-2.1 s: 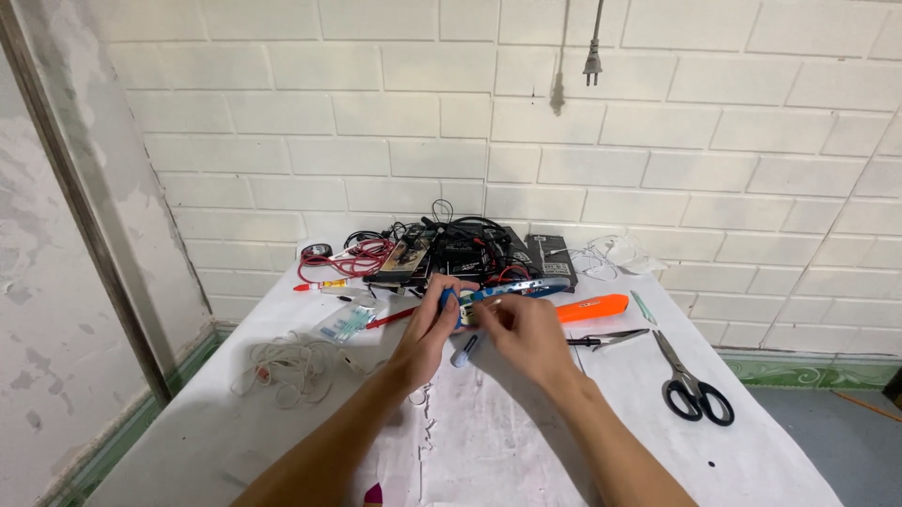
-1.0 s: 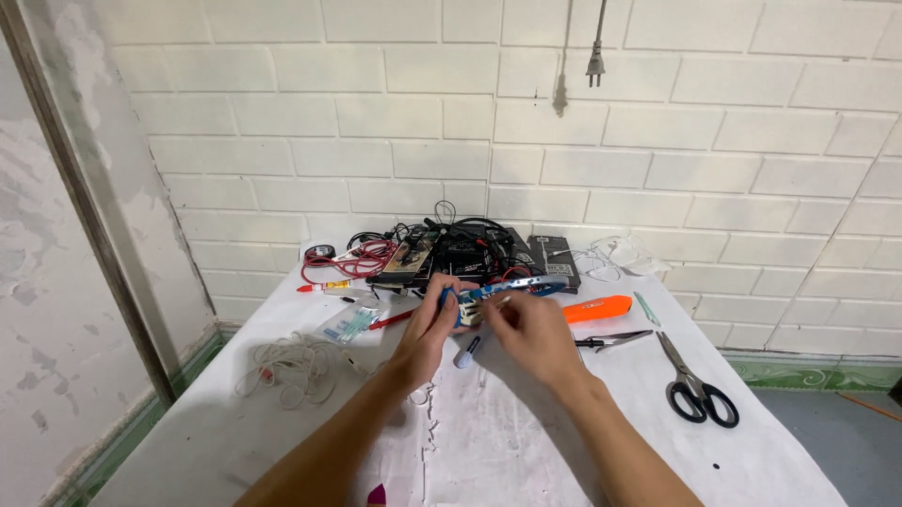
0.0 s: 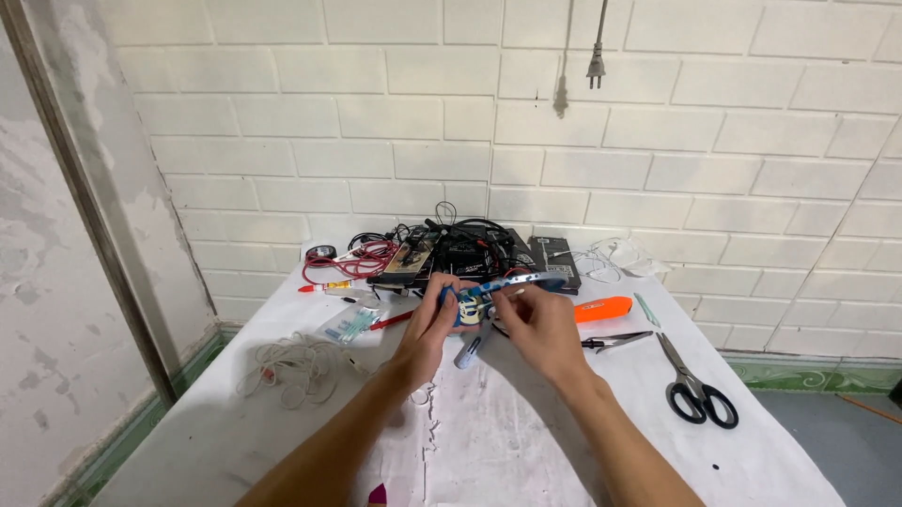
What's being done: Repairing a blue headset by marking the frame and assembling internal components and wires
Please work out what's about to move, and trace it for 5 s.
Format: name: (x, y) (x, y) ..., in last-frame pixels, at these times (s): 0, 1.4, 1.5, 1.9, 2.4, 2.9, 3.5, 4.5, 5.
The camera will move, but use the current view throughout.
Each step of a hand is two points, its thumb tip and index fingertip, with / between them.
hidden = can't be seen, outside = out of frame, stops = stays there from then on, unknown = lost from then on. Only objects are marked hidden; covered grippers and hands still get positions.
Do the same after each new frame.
cotton swab: (513, 294) (504, 303) (498, 303) (507, 299) (503, 301) (504, 301) (503, 300) (496, 309) hidden
right hand: (498, 298)/(496, 302) (503, 299)/(506, 313) (489, 304)/(491, 314) (494, 302)/(498, 312) (489, 307)/(488, 307) (491, 301)/(493, 311) (492, 305)/(496, 319) (489, 304)/(493, 325) (488, 307)/(499, 326)

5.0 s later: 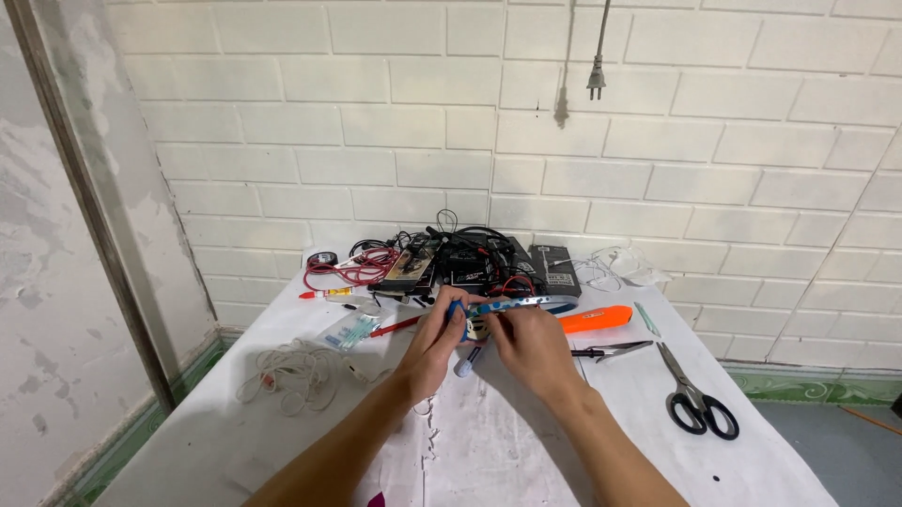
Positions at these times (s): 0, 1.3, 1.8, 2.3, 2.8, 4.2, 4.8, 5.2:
blue headset: (490, 307) (491, 310) (488, 305) (488, 305) (485, 305) (486, 295) (488, 294) (478, 287)
left hand: (462, 303)/(469, 318) (460, 309)/(467, 320) (458, 303)/(463, 318) (457, 306)/(463, 317) (454, 304)/(461, 316) (452, 303)/(462, 307) (459, 304)/(466, 305) (457, 300)/(454, 284)
right hand: (489, 316)/(500, 334) (480, 322)/(489, 340) (498, 315)/(505, 332) (500, 312)/(505, 330) (487, 318)/(495, 333) (500, 304)/(501, 316) (485, 313)/(477, 307) (505, 313)/(503, 316)

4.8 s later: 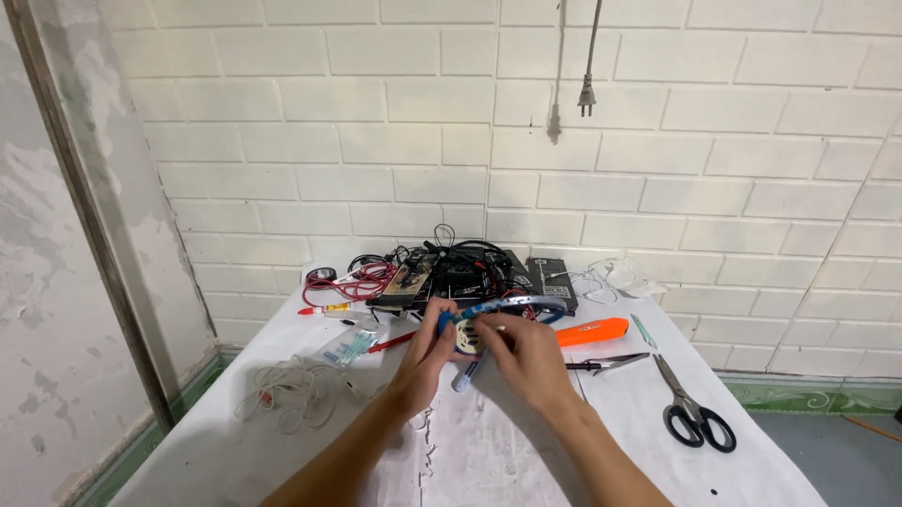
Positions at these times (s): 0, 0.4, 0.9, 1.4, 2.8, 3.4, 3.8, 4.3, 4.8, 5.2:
blue headset: (482, 308) (472, 302) (457, 326) (473, 330) (449, 340) (457, 327) (473, 340) (470, 325) (462, 318) (450, 310)
cotton swab: (493, 328) (512, 319) (530, 297) (530, 296) (510, 381) (503, 397) (503, 397) (503, 397) hidden hidden
left hand: (453, 320)/(461, 320) (451, 316)/(449, 299) (418, 289)/(425, 299) (472, 336)/(443, 304) (385, 287)/(415, 287) (418, 294)/(455, 321) (440, 299)/(477, 367) (469, 341)/(466, 307) (470, 337)/(463, 309) (465, 330)/(451, 305)
right hand: (480, 327)/(472, 322) (500, 328)/(499, 331) (528, 292)/(525, 293) (526, 291)/(514, 302) (500, 367)/(505, 378) (481, 343)/(491, 313) (513, 306)/(494, 312) (510, 303)/(490, 310) (494, 342)/(493, 291) (479, 380)/(456, 365)

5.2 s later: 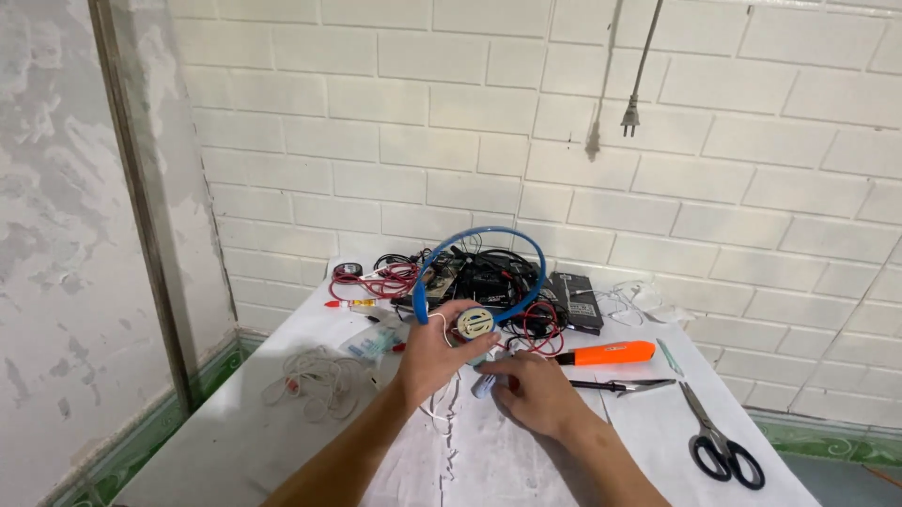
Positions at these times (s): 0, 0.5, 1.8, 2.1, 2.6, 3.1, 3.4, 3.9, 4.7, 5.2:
blue headset: (481, 315) (469, 314) (490, 336) (493, 343) (493, 339) (487, 335) (486, 337) (488, 333) (497, 338) (489, 337)
light blue pen-shaped tool: (486, 383) hidden (524, 325) (527, 329) (529, 330) (522, 329) (519, 330) (519, 326) (515, 331) (525, 329)
left hand: (495, 337)/(482, 311) (488, 337)/(475, 309) (505, 367)/(491, 325) (503, 372)/(498, 334) (504, 363)/(498, 321) (500, 359)/(493, 322) (499, 363)/(492, 322) (506, 358)/(500, 320) (510, 373)/(499, 349) (502, 361)/(497, 324)
right hand: (501, 389)/(478, 371) (483, 381)/(478, 372) (519, 326)/(517, 319) (524, 325)/(527, 325) (529, 328)/(530, 323) (525, 326)/(522, 320) (520, 329)/(518, 322) (514, 327)/(513, 319) (499, 330)/(528, 355) (529, 327)/(521, 319)

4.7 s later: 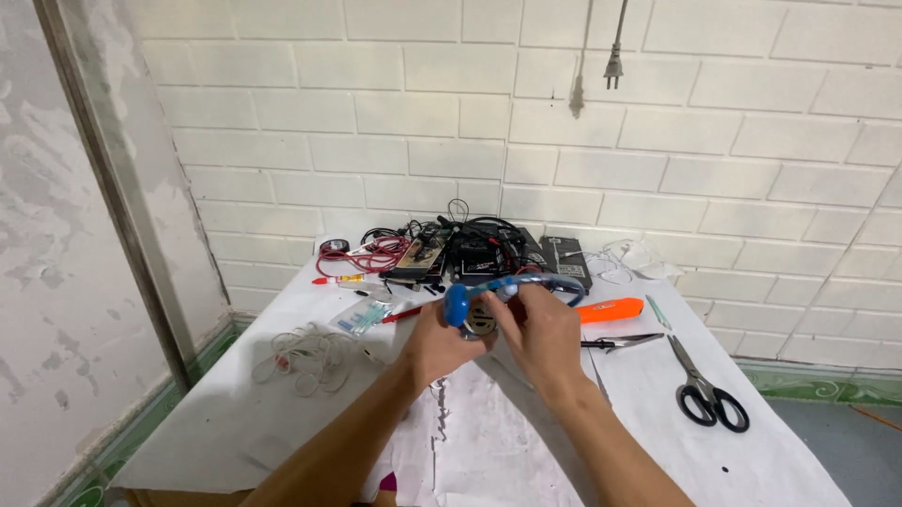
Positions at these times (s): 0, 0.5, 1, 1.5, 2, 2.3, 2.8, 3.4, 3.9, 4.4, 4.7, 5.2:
light blue pen-shaped tool: (500, 296) (510, 293) (507, 295) (501, 292) (521, 291) (505, 300) (505, 302) (508, 300) (514, 301) (532, 288) (520, 293) (516, 296)
left hand: (499, 338)/(488, 315) (490, 327)/(485, 290) (497, 344)/(490, 308) (499, 339)/(489, 307) (490, 323)/(479, 286) (493, 331)/(481, 292) (499, 340)/(489, 300) stops
right hand: (485, 296)/(516, 319) (514, 290)/(507, 283) (503, 288)/(517, 309) (483, 294)/(503, 304) (515, 286)/(514, 289) (495, 296)/(500, 296) (497, 302)/(497, 294) (501, 292)/(512, 309) (503, 297)/(507, 297) (529, 276)/(530, 298) (514, 286)/(517, 301) (508, 291)/(515, 298)

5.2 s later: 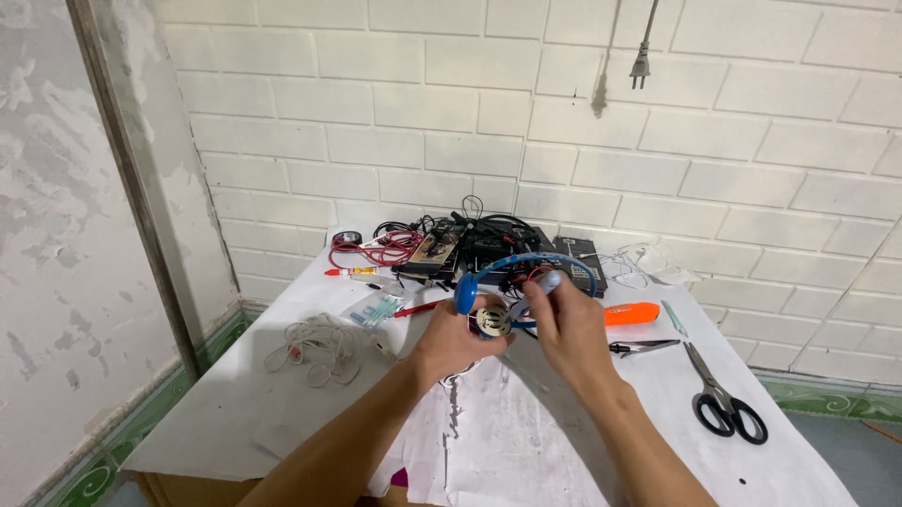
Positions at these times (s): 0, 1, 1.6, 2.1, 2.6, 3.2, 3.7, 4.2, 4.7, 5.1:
right hand: (526, 288)/(532, 296) (560, 282)/(547, 281) (516, 294)/(523, 289) (515, 294)/(519, 287) (511, 300)/(512, 291) (526, 288)/(529, 287) stops

